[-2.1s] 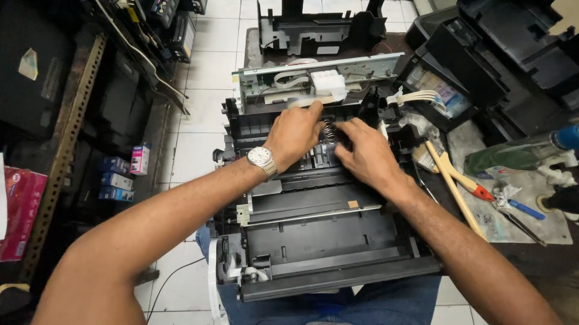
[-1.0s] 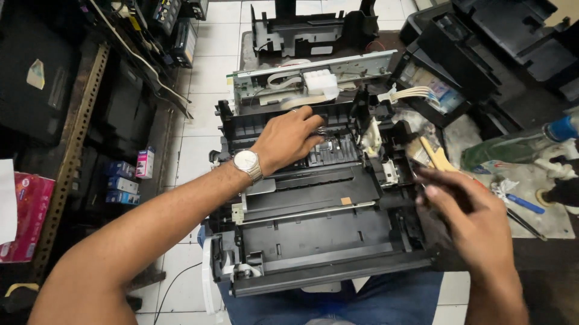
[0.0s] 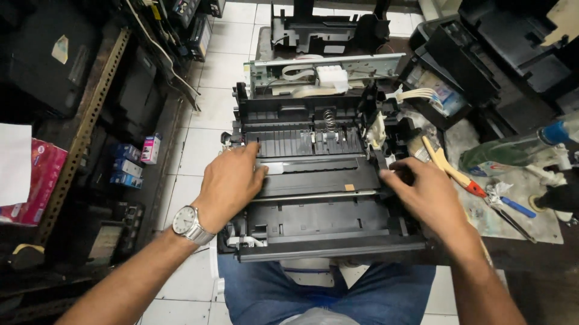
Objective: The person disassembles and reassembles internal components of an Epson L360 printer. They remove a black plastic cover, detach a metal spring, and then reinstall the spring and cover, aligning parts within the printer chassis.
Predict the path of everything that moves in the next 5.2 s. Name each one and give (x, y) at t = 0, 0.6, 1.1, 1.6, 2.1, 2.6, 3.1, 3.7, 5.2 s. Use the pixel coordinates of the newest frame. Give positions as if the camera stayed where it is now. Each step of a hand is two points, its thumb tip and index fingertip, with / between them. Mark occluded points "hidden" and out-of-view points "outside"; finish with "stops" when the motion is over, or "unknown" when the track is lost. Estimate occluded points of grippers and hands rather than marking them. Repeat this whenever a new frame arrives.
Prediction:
black plastic cover plate with grey paper guide: (317, 178) (326, 131) (310, 150) (305, 148) (305, 146) (308, 140) (304, 149) (303, 146) (309, 127)
left hand: (262, 172)/(258, 153) (246, 130)/(241, 79) (236, 169)/(249, 153) (228, 166)/(250, 157) (216, 163)/(249, 153) (276, 171)/(268, 136) (332, 121)/(339, 121) (329, 116)/(337, 117) (329, 124)/(330, 118)
right hand: (386, 172)/(395, 169) (390, 144)/(429, 100) (359, 163)/(363, 135) (364, 155)/(350, 128) (363, 153)/(348, 127) (356, 145)/(349, 125) (354, 145)/(350, 125) (352, 141)/(349, 121) (359, 132)/(360, 121)

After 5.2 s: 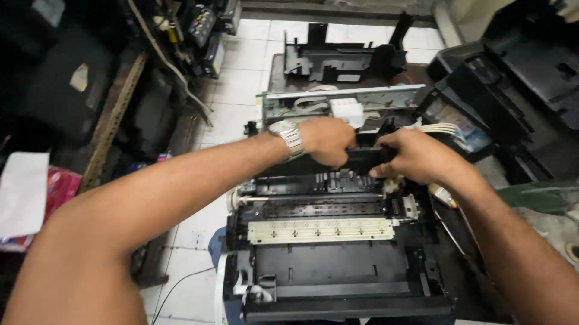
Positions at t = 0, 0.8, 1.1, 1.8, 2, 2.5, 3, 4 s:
black plastic cover plate with grey paper guide: (322, 162) (318, 160) (318, 158) (325, 152) (323, 151) (323, 152) (322, 151) (317, 149)
left hand: (343, 163)/(344, 155) (339, 163)/(347, 152) (338, 158)/(342, 156) (338, 155)/(344, 146) (335, 148)/(342, 140) (342, 140)/(346, 132) (342, 137)/(341, 134) (338, 147)/(340, 137)
right hand: (376, 176)/(376, 162) (381, 169)/(376, 159) (384, 163)/(378, 145) (381, 158)/(380, 135) (379, 155)/(380, 136) (379, 154)/(383, 138) (376, 152)/(381, 140) (410, 155)/(411, 147)

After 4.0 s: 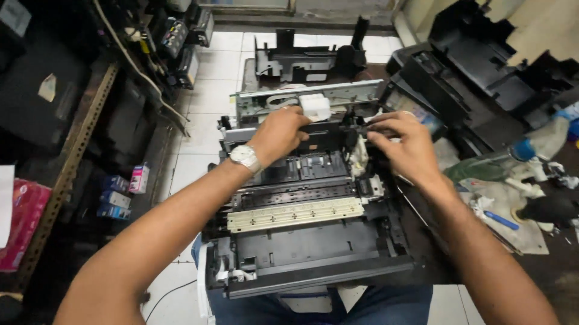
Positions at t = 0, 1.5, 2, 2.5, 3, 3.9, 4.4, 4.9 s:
left hand: (307, 137)/(308, 128) (306, 136)/(306, 127) (307, 134)/(308, 122) (306, 134)/(308, 123) (313, 135)/(305, 126) (220, 143)/(226, 119) (232, 136)/(222, 120) (236, 145)/(237, 125)
right hand: (369, 136)/(368, 129) (354, 123)/(355, 120) (353, 123)/(362, 95) (352, 123)/(353, 107) (322, 134)/(331, 112) stops

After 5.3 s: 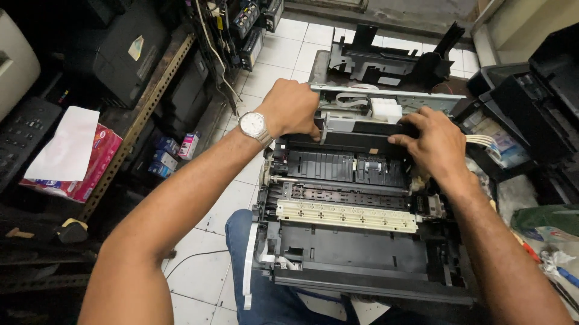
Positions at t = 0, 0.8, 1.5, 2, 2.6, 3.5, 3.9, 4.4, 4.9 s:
left hand: (321, 134)/(305, 115) (291, 122)/(296, 105) (292, 120)/(296, 118) (291, 120)/(293, 99) (290, 120)/(289, 100) stops
right hand: (391, 140)/(402, 126) (388, 141)/(403, 120) (391, 143)/(398, 117) (307, 124)/(312, 114) (304, 124)/(309, 118) (307, 125)/(310, 121) (307, 122)/(310, 120) (308, 123)/(309, 117) (305, 123)/(302, 115)

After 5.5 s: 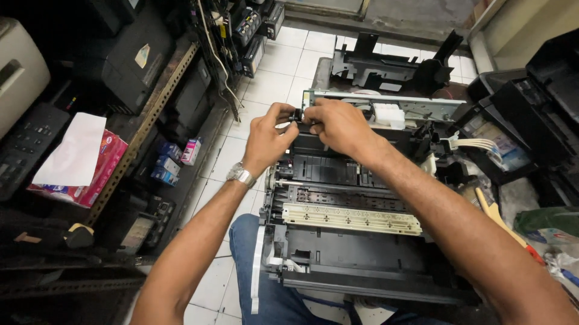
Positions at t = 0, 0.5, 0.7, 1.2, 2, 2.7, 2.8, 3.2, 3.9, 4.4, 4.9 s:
right hand: (311, 128)/(311, 126) (312, 129)/(307, 121) (312, 130)/(308, 118) (311, 129)/(303, 118) (312, 129)/(299, 120) (317, 132)/(301, 124) (317, 130)/(303, 125) (302, 121)/(304, 115) (299, 123)/(306, 123) (303, 121)/(310, 121) (303, 128)/(309, 125)

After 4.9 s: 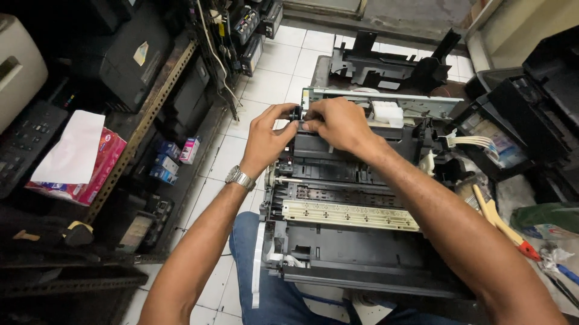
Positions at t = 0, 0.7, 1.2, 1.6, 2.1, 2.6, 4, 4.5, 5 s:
black plastic cover plate with grey paper guide: (355, 144) (353, 143) (353, 141) (353, 140) (351, 143) (354, 138) (351, 150) (350, 150) (356, 158)
left hand: (295, 121)/(295, 105) (295, 120)/(295, 105) (294, 120)/(296, 105) (296, 120)/(297, 103) (308, 143)/(297, 102) (306, 141)/(298, 111) unknown
right hand: (303, 125)/(308, 122) (304, 124)/(307, 121) (304, 121)/(308, 117) (304, 122)/(306, 118) (342, 135)/(344, 109) (382, 149)/(384, 126) (389, 171)/(387, 125) (391, 178)/(381, 122) (385, 305)/(397, 273)

